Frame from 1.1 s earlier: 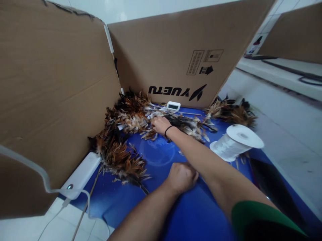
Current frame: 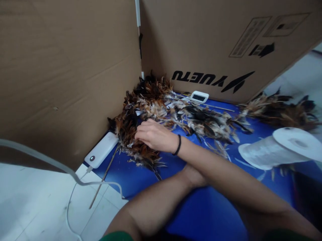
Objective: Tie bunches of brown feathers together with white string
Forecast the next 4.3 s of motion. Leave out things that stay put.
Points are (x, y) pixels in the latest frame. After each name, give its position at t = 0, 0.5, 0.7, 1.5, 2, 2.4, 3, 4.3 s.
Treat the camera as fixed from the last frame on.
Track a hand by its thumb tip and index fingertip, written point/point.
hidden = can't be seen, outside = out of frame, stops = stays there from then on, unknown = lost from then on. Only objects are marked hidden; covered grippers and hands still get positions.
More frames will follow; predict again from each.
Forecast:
small bunch of brown feathers: hidden hidden hidden (201, 129) (214, 152) (210, 149) (195, 138) (206, 143)
right hand: (139, 138)/(138, 140) (186, 112)/(182, 112) (186, 125)/(183, 123) (208, 135)/(206, 137) (221, 153)/(218, 154) (203, 153)/(204, 151) (206, 161)/(205, 157) (207, 149)/(204, 143)

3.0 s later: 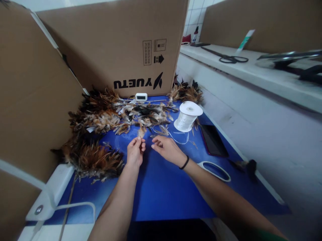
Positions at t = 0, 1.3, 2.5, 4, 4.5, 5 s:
small bunch of brown feathers: (141, 133) (148, 133) (135, 133) (145, 137) (145, 136) (139, 135)
left hand: (143, 136)/(142, 139) (149, 140)/(147, 139) (139, 137)/(139, 139) (147, 141)/(145, 144) (147, 142)/(145, 143) (143, 138)/(142, 142)
right hand: (154, 146)/(153, 143) (149, 137)/(148, 133) (156, 128)/(153, 127) (155, 134)/(159, 134) (155, 134)/(158, 134) (161, 130)/(164, 130)

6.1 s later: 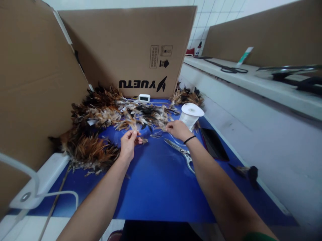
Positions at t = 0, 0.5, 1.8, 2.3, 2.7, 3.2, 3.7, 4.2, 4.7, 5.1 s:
small bunch of brown feathers: (134, 127) (138, 128) (145, 130) (145, 130) (144, 129) (142, 128) (145, 130) (152, 135) (148, 132) (140, 125)
left hand: (138, 131)/(138, 133) (142, 133)/(143, 135) (147, 137)/(147, 142) (148, 139)/(148, 143) (145, 137)/(146, 141) (143, 135)/(143, 138) (146, 136)/(147, 142) (153, 141)/(152, 147) (149, 138)/(149, 144) (141, 132)/(141, 136)
right hand: (167, 129)/(166, 131) (159, 127)/(161, 126) (150, 133)/(149, 132) (149, 134)/(148, 132) (151, 135)/(148, 128) (150, 136)/(150, 136) (157, 135)/(158, 138) (159, 140)/(164, 141) (158, 132)/(157, 132) (152, 134)/(153, 137)

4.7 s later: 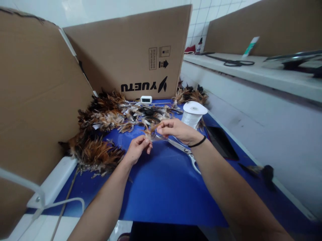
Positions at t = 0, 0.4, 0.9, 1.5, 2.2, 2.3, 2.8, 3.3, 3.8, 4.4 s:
small bunch of brown feathers: (149, 133) (141, 127) (143, 127) (145, 128) (148, 129) (148, 130) (150, 132) (151, 132) (150, 132) (148, 133)
left hand: (150, 139)/(151, 145) (142, 134)/(143, 137) (145, 135)/(146, 140) (145, 136)/(146, 142) (146, 135)/(149, 142) (147, 136)/(150, 142) (147, 137)/(147, 140) (148, 137)/(147, 138) (147, 137)/(146, 139) (145, 138)/(144, 138)
right hand: (159, 133)/(158, 133) (153, 135)/(154, 138) (148, 130)/(150, 134) (144, 135)/(148, 132) (147, 135)/(151, 139) (147, 136)/(152, 140) (148, 137)/(149, 139) (149, 137)/(148, 137) (147, 140)/(146, 134) (146, 142)/(146, 134)

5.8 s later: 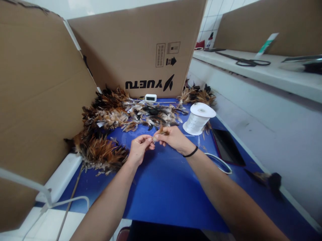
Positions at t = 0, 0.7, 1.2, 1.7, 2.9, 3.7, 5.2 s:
small bunch of brown feathers: (159, 134) (159, 134) (145, 127) (131, 127) (116, 123) (141, 128) (149, 131)
left hand: (153, 138)/(152, 138) (152, 141)/(155, 144) (147, 135)/(149, 137) (134, 130)/(136, 132) (119, 128)/(122, 128) (144, 134)/(144, 136) (150, 139)/(149, 140)
right hand: (155, 137)/(155, 137) (154, 137)/(154, 138) (159, 135)/(158, 132) (150, 144)/(150, 141) (138, 127)/(136, 128) (158, 134)/(157, 135) (152, 138)/(157, 140)

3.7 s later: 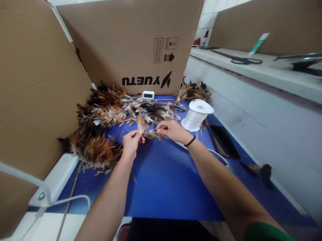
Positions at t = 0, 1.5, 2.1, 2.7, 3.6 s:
small bunch of brown feathers: (141, 125) (149, 128) (145, 125) (149, 126) (149, 127)
left hand: (143, 131)/(144, 133) (151, 135)/(149, 137) (147, 132)/(147, 133) (147, 133)/(149, 135) (146, 134)/(148, 135)
right hand: (158, 131)/(157, 132) (152, 134)/(157, 136) (151, 128)/(154, 129) (151, 127)/(154, 127) (150, 130)/(153, 127)

